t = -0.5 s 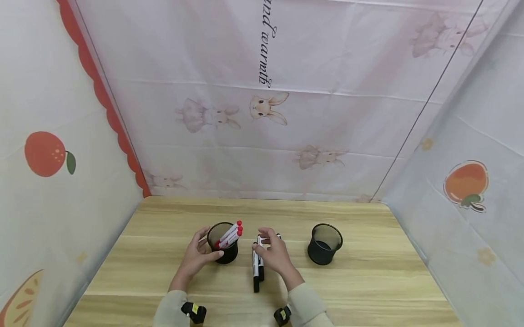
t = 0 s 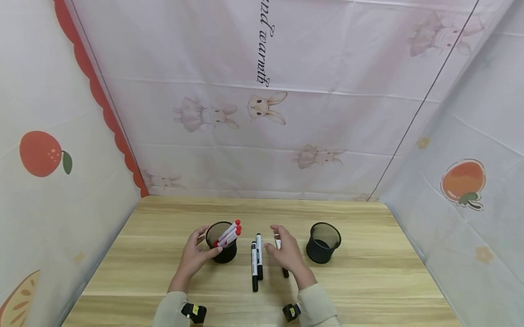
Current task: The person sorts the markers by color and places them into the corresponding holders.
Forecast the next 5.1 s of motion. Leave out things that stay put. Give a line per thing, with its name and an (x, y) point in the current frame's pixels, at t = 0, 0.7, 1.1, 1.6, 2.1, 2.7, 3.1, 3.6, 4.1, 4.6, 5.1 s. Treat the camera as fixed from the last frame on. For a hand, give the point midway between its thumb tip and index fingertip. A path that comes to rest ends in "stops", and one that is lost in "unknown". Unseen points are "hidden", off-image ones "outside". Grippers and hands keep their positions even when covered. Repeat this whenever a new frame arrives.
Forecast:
left hand: (211, 236) (211, 239) (219, 241) (229, 245) (241, 250) (250, 256) (252, 259) (252, 259) (252, 257) (253, 256) (253, 252)
right hand: (264, 235) (276, 240) (283, 242) (292, 239) (305, 239) (316, 234) (324, 233) (328, 236) (325, 238) (318, 238) (318, 239)

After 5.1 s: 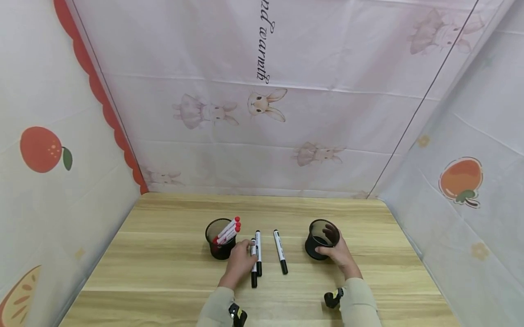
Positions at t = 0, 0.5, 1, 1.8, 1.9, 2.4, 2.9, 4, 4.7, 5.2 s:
white marker with black cap: (254, 263) (254, 263) (254, 263) (252, 263) (253, 262) (256, 261) (265, 260) (277, 238) (284, 231) (290, 230)
left hand: (252, 249) (251, 249) (251, 252) (252, 249) (252, 249) (257, 248) (265, 248) (268, 235) (277, 230) (282, 228)

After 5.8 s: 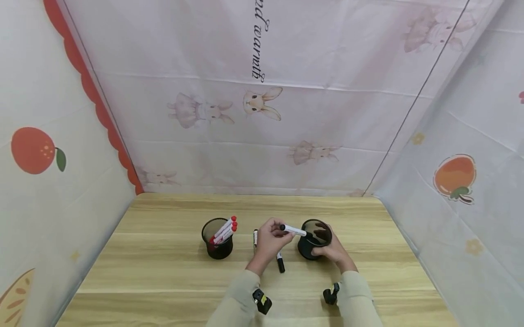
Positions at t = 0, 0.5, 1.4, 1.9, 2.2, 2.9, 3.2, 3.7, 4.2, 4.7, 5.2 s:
white marker with black cap: (296, 232) (301, 231) (305, 231) (311, 234) stops
left hand: (286, 229) (290, 226) (290, 225) (290, 226) (291, 234) (277, 238) (275, 241) stops

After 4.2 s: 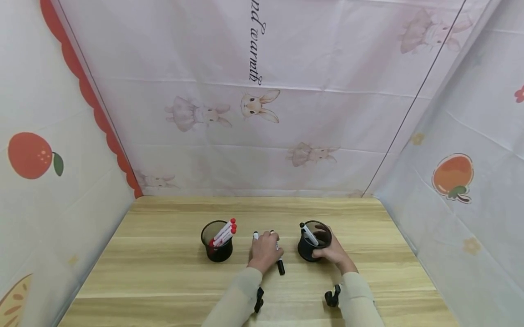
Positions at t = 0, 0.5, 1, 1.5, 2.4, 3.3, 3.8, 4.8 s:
white marker with black cap: (278, 253) (276, 253) (276, 253) (277, 249) (277, 246) (278, 241) (282, 239) (288, 236)
left hand: (276, 245) (276, 247) (275, 247) (277, 242) (274, 233) (278, 230) (279, 229) (282, 228)

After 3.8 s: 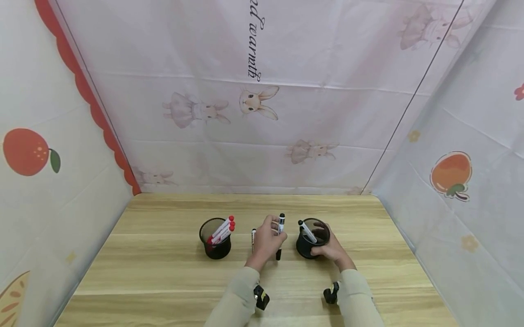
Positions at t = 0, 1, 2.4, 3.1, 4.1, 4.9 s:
white marker with black cap: (280, 237) (286, 233) (293, 219) (299, 227) (307, 235) (311, 239)
left hand: (278, 227) (281, 226) (288, 215) (291, 221) (296, 229) (300, 233)

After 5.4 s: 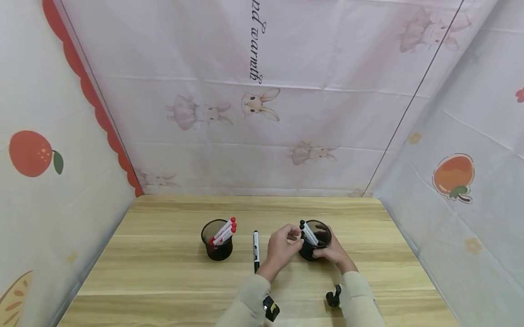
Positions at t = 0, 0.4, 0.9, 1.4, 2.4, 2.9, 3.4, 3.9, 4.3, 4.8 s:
white marker with black cap: (256, 253) (256, 253) (256, 253) (256, 253) (256, 253) (256, 253) (256, 252) (261, 253) (262, 253) (267, 247)
left hand: (297, 235) (295, 239) (288, 245) (279, 248) (265, 245) (261, 245) (257, 247) (264, 243) (266, 239) (268, 227)

